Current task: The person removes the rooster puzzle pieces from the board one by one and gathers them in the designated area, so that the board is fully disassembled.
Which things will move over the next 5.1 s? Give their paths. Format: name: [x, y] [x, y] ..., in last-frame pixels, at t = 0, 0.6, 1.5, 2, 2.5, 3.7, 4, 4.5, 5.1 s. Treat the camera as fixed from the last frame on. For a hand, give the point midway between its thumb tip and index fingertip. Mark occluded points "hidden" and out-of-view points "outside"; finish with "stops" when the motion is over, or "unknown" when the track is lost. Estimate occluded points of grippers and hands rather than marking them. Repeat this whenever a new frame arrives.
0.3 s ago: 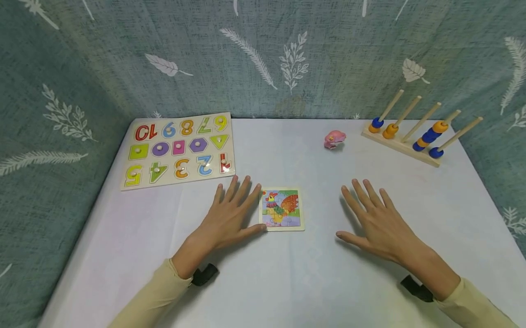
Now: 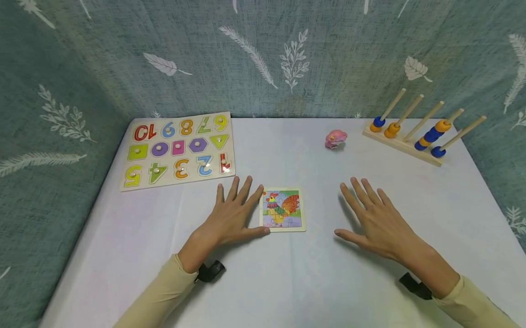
right hand: [331, 208] [309, 205] [264, 197] [262, 199] stops

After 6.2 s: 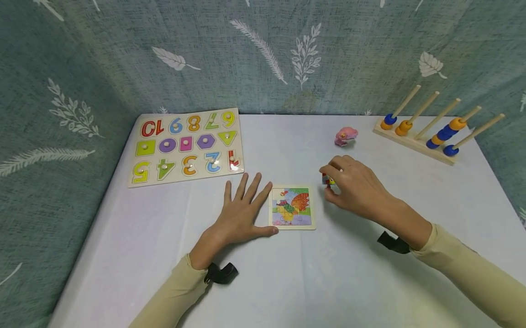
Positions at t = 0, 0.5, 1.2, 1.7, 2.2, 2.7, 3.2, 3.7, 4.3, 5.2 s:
rooster head puzzle piece: [329, 181] [340, 182] [337, 189] [338, 191] [338, 191] [337, 192] [337, 192] hidden hidden [336, 188]
right hand: [317, 181] [327, 183] [325, 192] [324, 193] [324, 193] [323, 194] [322, 194] [310, 191] [289, 191] [275, 200]

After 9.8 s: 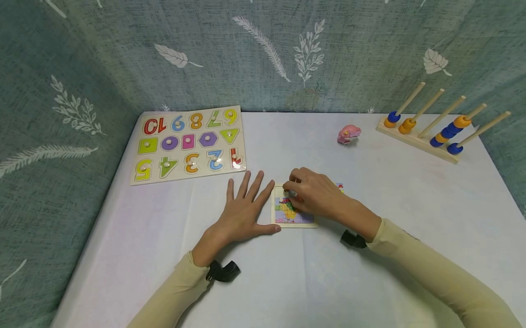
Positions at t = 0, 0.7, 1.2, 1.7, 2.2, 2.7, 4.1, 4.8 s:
light blue puzzle piece: [293, 193] [316, 189] [332, 186] [350, 185] [361, 188] stops
right hand: [280, 194] [302, 192] [319, 189] [336, 188] [347, 190] [345, 192] stops

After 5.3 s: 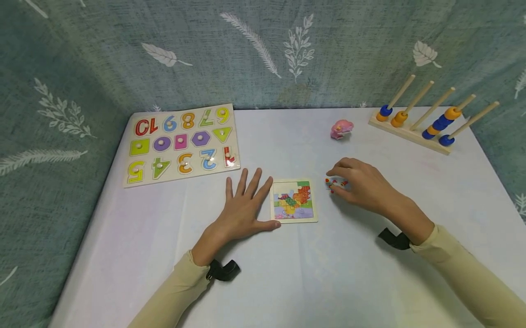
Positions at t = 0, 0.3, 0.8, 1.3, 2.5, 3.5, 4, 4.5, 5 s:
green and red rooster tail puzzle piece: [303, 187] [303, 187] [303, 187] [304, 191] [300, 187] [305, 188] [323, 186] [339, 183] [356, 180]
right hand: [322, 183] [308, 184] [294, 191] [292, 195] [290, 191] [294, 189] [311, 186] [327, 183] [342, 181]

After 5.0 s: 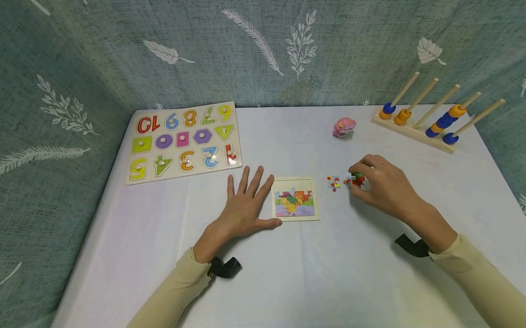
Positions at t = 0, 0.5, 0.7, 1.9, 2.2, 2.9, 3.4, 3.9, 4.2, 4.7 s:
green and red rooster tail puzzle piece: [358, 179] [371, 178] [377, 178] [374, 182] stops
right hand: [344, 180] [356, 179] [361, 179] [359, 183] [360, 184] [360, 183] [353, 178] [335, 179] [326, 181] [305, 182]

